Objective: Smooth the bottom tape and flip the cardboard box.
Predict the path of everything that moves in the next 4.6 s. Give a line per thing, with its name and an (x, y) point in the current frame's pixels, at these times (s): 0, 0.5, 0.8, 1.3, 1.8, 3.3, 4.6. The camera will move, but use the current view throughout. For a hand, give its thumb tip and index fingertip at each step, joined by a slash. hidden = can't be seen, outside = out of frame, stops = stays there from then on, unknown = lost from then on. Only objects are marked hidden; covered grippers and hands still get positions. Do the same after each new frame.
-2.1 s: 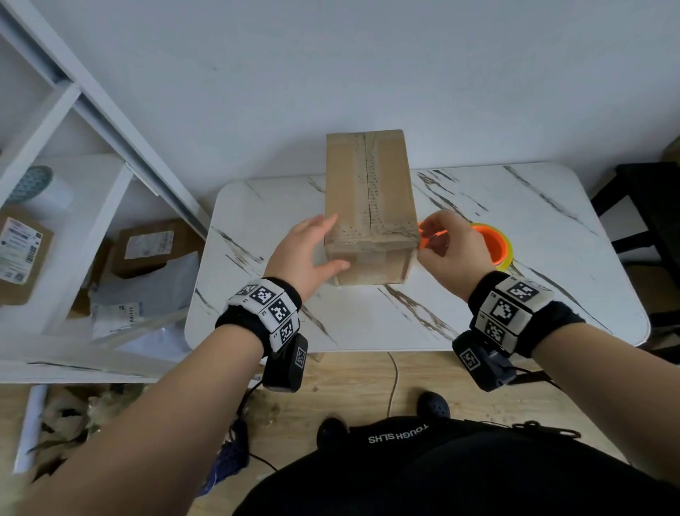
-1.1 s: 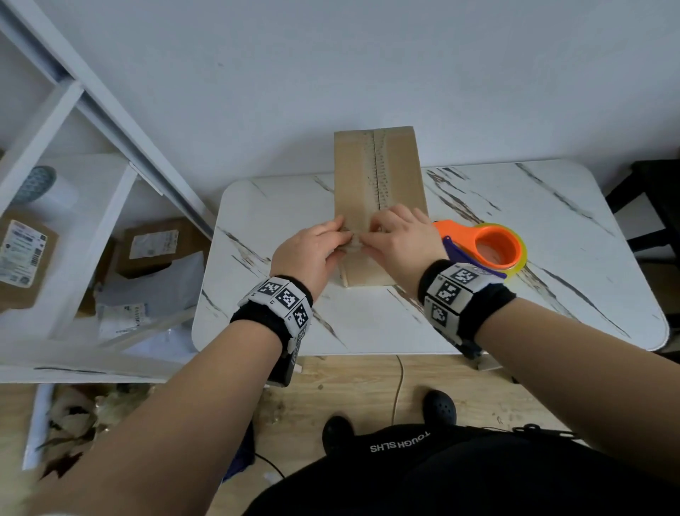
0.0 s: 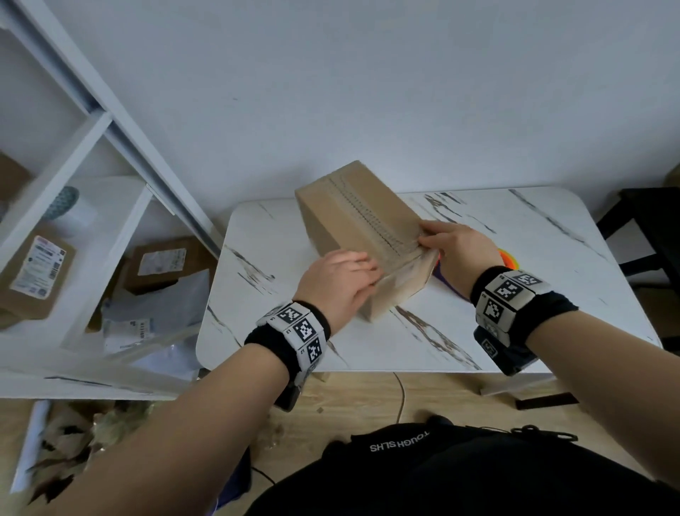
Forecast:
brown cardboard box: (368, 236) (354, 239) (352, 251) (337, 253) (347, 249) (349, 221) (354, 187)
left hand: (377, 286)/(379, 279) (317, 252)/(313, 228) (326, 282)/(303, 236) (301, 288)/(312, 263) (301, 280)/(302, 270) (307, 238)/(294, 196) (292, 177)/(288, 196)
right hand: (432, 247)/(415, 242) (380, 272)/(374, 232) (421, 246)/(393, 221) (379, 268)/(380, 205) (334, 292)/(340, 235) (385, 236)/(400, 190) (388, 207)/(398, 175)

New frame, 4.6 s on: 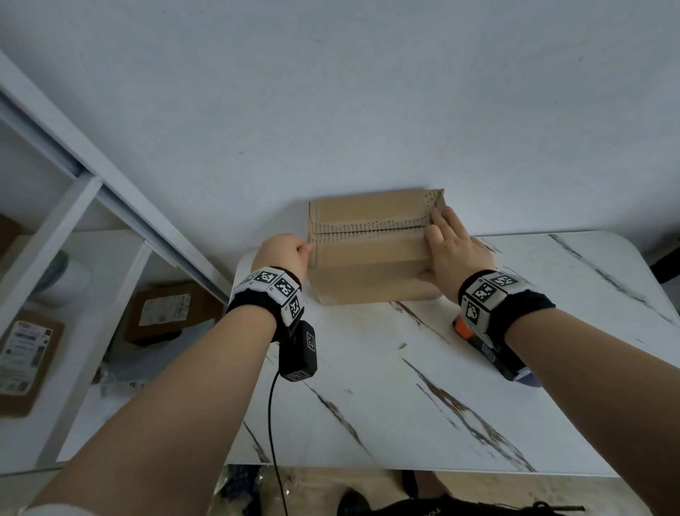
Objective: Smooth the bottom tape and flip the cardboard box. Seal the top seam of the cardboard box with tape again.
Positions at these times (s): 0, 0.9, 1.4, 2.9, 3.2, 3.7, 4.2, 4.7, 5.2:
brown cardboard box: (376, 246) (380, 254) (385, 267) (369, 279) stops
orange and purple tape dispenser: (503, 343) (503, 343) (503, 343) (501, 295) (468, 329) (427, 358) (468, 343) stops
left hand: (306, 239)/(301, 261) (323, 283)/(319, 291) (322, 304)/(321, 269) (362, 290)/(373, 281) (385, 293)/(393, 295) (338, 307)/(341, 318) (300, 306)/(302, 312) (314, 308)/(317, 314) (315, 303)/(320, 289)
right hand: (417, 272)/(428, 234) (391, 298)/(415, 234) (368, 333)/(357, 316) (517, 261)/(516, 286) (467, 283)/(473, 308) (397, 321)/(429, 324) (437, 307)/(479, 323) (441, 304)/(487, 322) (442, 305)/(481, 322)

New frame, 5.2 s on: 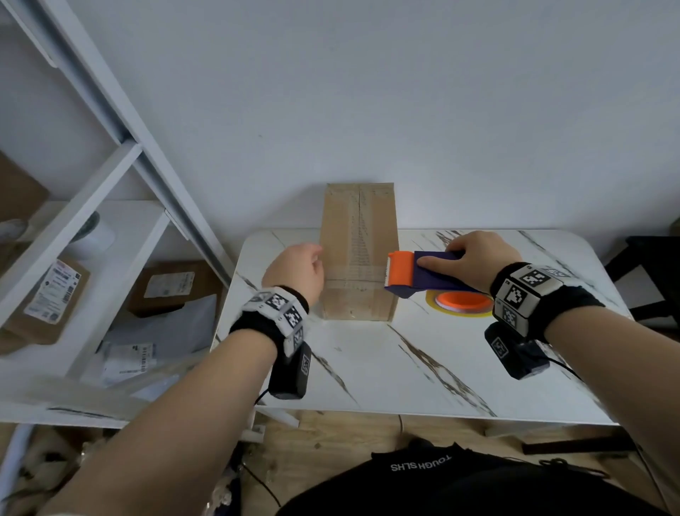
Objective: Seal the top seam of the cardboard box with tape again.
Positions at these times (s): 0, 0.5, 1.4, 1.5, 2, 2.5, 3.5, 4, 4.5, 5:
orange and purple tape dispenser: (440, 280) (443, 281) (463, 294) (472, 306) (468, 293) (462, 299) (461, 310) stops
left hand: (317, 256)/(321, 248) (369, 297)/(372, 263) (384, 308)/(393, 266) (381, 305)/(392, 264) (379, 312)/(386, 275) (387, 272)/(376, 246) (326, 291)/(327, 282) (329, 290)/(327, 266) stops
right hand: (421, 258)/(452, 274) (422, 259)/(452, 276) (434, 270)/(472, 280) (452, 291)/(475, 287) (453, 283)/(462, 287) (440, 291)/(439, 299) (399, 286)/(404, 292) (392, 285)/(389, 274) (368, 314)/(366, 299) (391, 290)/(389, 290)

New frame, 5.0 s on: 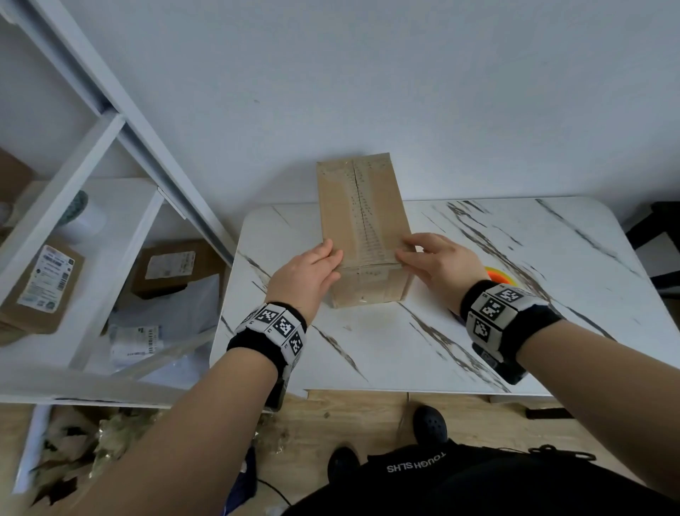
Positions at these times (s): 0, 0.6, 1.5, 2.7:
brown cardboard box: (364, 229) (361, 242) (352, 208) (371, 184)
orange and purple tape dispenser: (479, 287) (479, 287) (472, 260) (478, 207)
left hand: (335, 271)/(338, 248) (344, 262)/(330, 230) (347, 245)/(357, 210) (369, 218)/(369, 173)
right hand: (403, 269)/(401, 269) (384, 284)/(354, 270) (470, 276)/(464, 263) (455, 228)/(455, 215)

